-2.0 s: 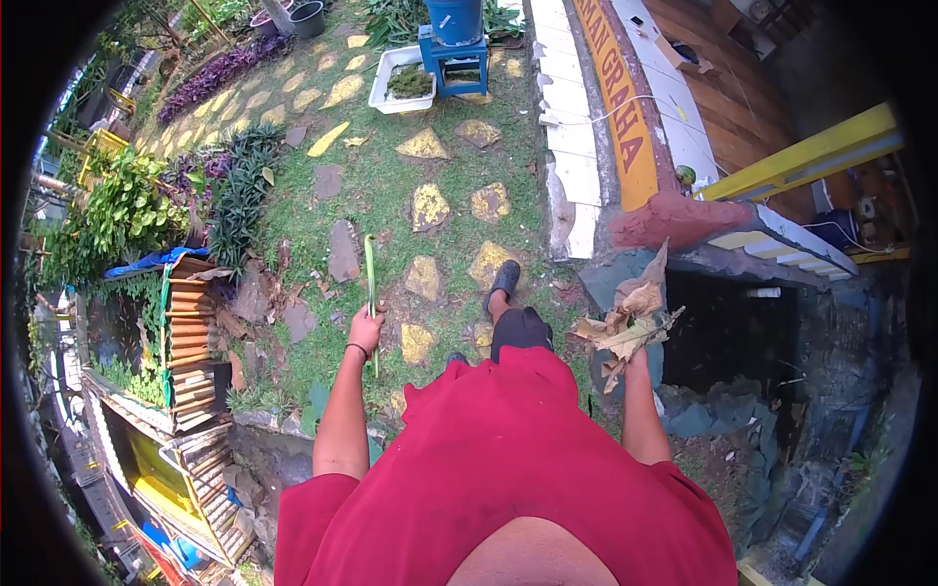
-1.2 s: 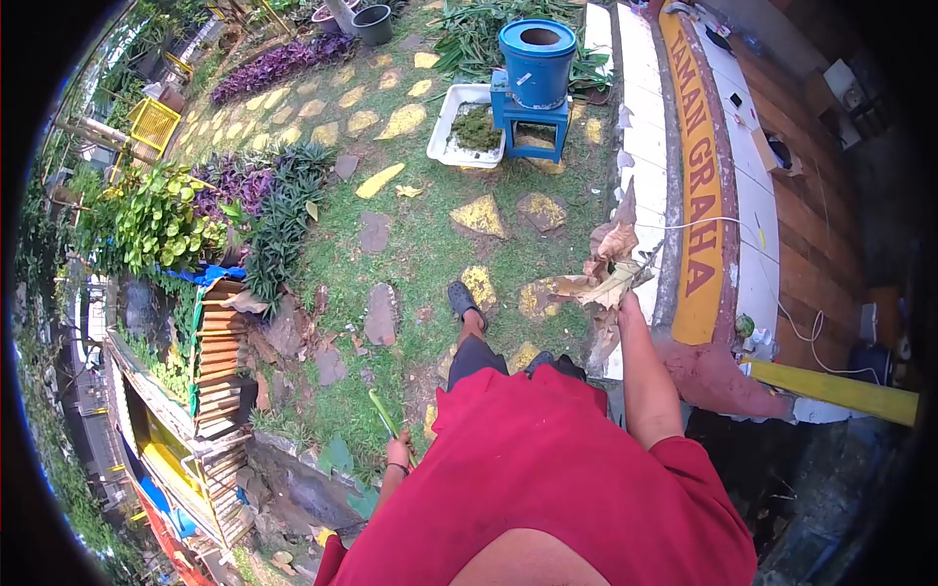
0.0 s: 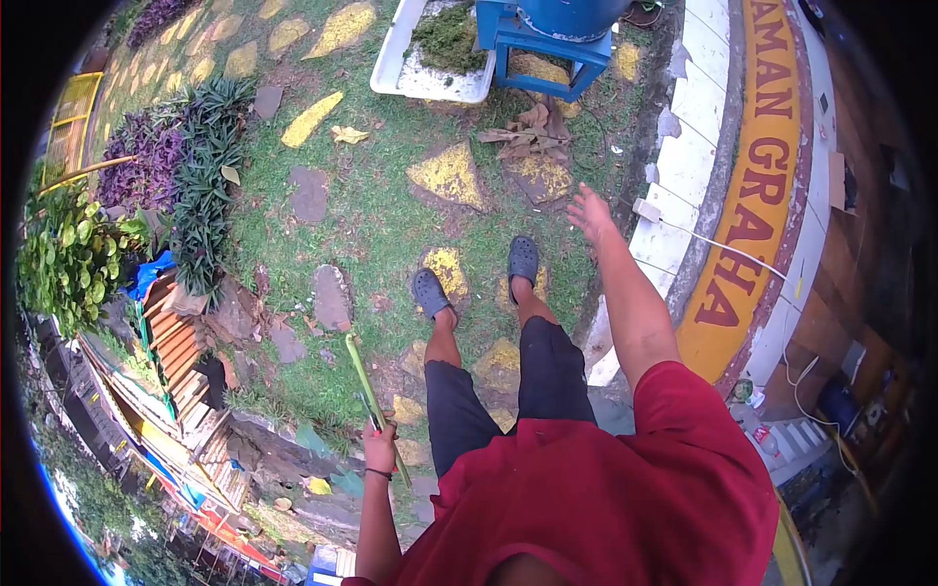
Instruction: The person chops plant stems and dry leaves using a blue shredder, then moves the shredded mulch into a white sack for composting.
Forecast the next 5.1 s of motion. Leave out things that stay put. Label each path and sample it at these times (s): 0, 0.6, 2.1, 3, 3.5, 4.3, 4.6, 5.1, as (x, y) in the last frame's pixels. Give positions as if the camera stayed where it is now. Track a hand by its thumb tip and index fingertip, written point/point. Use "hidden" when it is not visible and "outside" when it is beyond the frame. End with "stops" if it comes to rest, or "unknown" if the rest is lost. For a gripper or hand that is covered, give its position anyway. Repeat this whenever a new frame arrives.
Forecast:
green plant stem: (374, 406) (471, 437) (370, 557) outside (385, 585) outside outside outside
red-handled scissors: (372, 415) (462, 438) (535, 551) (508, 578) outside outside outside outside
left hand: (392, 424)/(390, 415) (490, 439)/(486, 426) (520, 551)/(522, 550) (498, 577)/(496, 574) outside outside outside outside
right hand: (578, 182)/(581, 187) (444, 426)/(439, 421) (369, 556)/(373, 556) outside (389, 584)/(390, 585) outside outside outside

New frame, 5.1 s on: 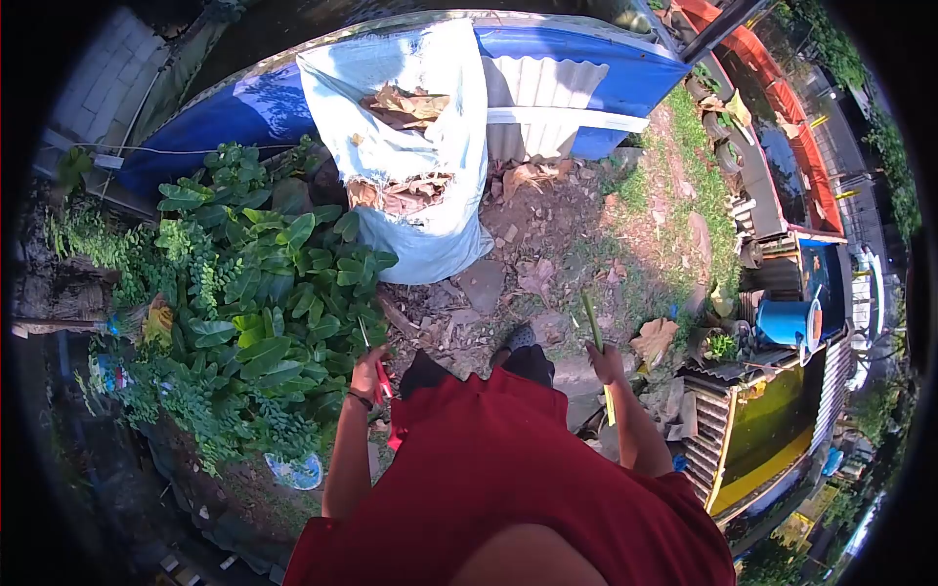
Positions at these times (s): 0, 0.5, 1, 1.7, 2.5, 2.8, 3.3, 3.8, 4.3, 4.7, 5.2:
green plant stem: (599, 352) (575, 132) (547, 82) (490, 35) (483, 46) (486, 33) (464, 49) (461, 35) (360, 42) (351, 56) (354, 23)
red-handled scissors: (375, 362) (369, 269) (374, 193) (423, 39) (462, 21) (465, 23) (452, 48) (379, 66) (299, 88) (329, 82) (325, 91)
left hand: (380, 345)/(386, 345) (375, 256)/(380, 256) (377, 168)/(381, 172) (435, 35)/(433, 39) (465, 25)/(458, 24) (467, 27)/(454, 28) (457, 50)/(452, 58) (387, 61)/(381, 71) (297, 67)/(297, 84) (318, 70)/(324, 72) (313, 78)/(318, 80)
right hand: (586, 343)/(593, 358) (568, 139)/(569, 152) (532, 77)/(534, 94) (474, 31)/(483, 37) (468, 45)/(474, 50) (474, 29)/(478, 35) (460, 46)/(460, 50) (449, 32)/(450, 44) (350, 47)/(363, 43) (354, 61)/(362, 62) (345, 27)/(354, 33)

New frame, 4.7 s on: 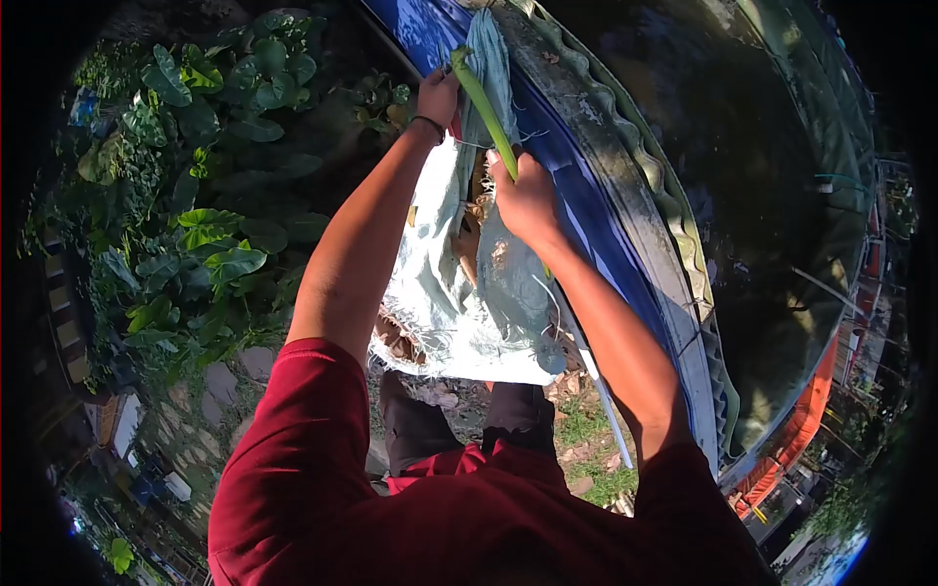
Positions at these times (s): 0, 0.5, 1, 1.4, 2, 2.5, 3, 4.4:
green plant stem: (503, 146) (581, 116) (625, 109) (545, 68) (534, 65) (551, 33) (537, 22) (528, 58)
red-handled scissors: (453, 114) (426, 129) (416, 106) (445, 109) (418, 71) (424, 72) (432, 77) (431, 77)
white woven sack: (466, 242) (464, 229) (463, 225) (470, 224) (464, 218) (467, 210) (473, 221) (468, 221)
left hand: (465, 75)/(472, 86) (438, 85)/(443, 93) (447, 58)/(443, 82) (444, 54)/(450, 61) (421, 35)/(427, 55) (425, 41)/(435, 46) (431, 44)/(441, 52) (428, 45)/(439, 53)
right hand: (488, 168)/(501, 179) (554, 106)/(559, 126) (599, 99)/(608, 115) (498, 44)/(521, 59) (508, 15)/(506, 21) outside outside (476, 12)/(490, 18)

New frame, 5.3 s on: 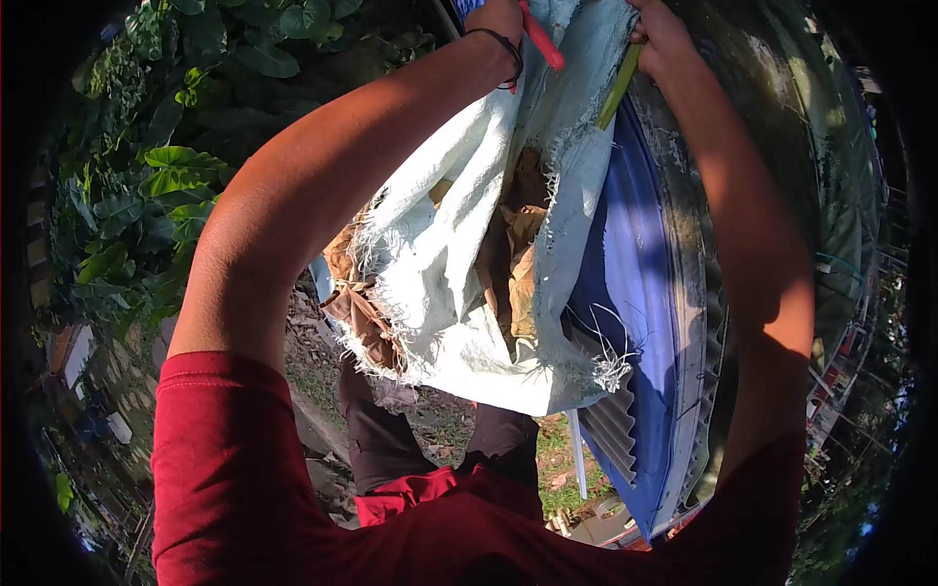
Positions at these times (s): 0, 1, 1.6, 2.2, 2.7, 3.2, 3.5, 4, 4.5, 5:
green plant stem: (630, 62) (679, 73) (646, 90) (626, 86) (627, 84) (631, 77) (671, 73) (639, 67) (630, 77) (746, 200)
red-handled scissors: (536, 35) (507, 29) (548, 16) (586, 36) (580, 27) (587, 13) (569, 6) (585, 15) (571, 56) (257, 186)
white woven sack: (491, 234) (502, 210) (504, 218) (517, 217) (542, 207) (556, 197) (528, 197) (529, 204) (546, 209) (477, 271)
left hand: outside/(532, 22) (551, 7)/(536, 29) outside/(569, 12) outside/(602, 13) outside/(591, 5) outside outside outside outside/(610, 11) (281, 117)/(316, 145)
right hand: outside/(619, 1) (662, 7)/(662, 23) (615, 10)/(605, 19) (641, 11)/outside (631, 7)/(612, 2) outside outside/(661, 6) outside/(610, 5) outside (731, 164)/(725, 197)

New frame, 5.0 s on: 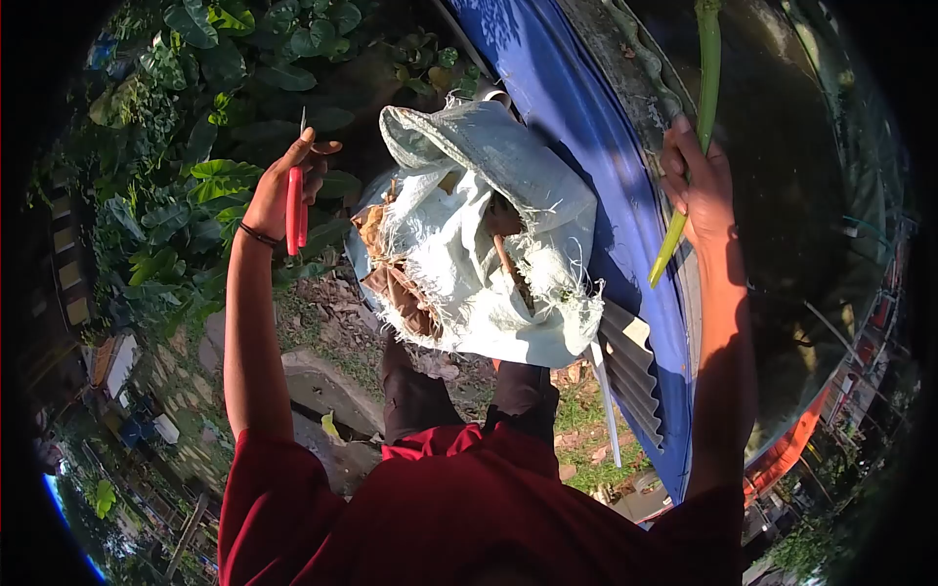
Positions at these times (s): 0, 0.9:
green plant stem: (701, 146) (560, 293)
red-handled scissors: (298, 183) (440, 307)
left hand: (310, 130)/(341, 148) (447, 334)/(462, 309)
right hand: (679, 117)/(681, 147) (541, 347)/(568, 351)

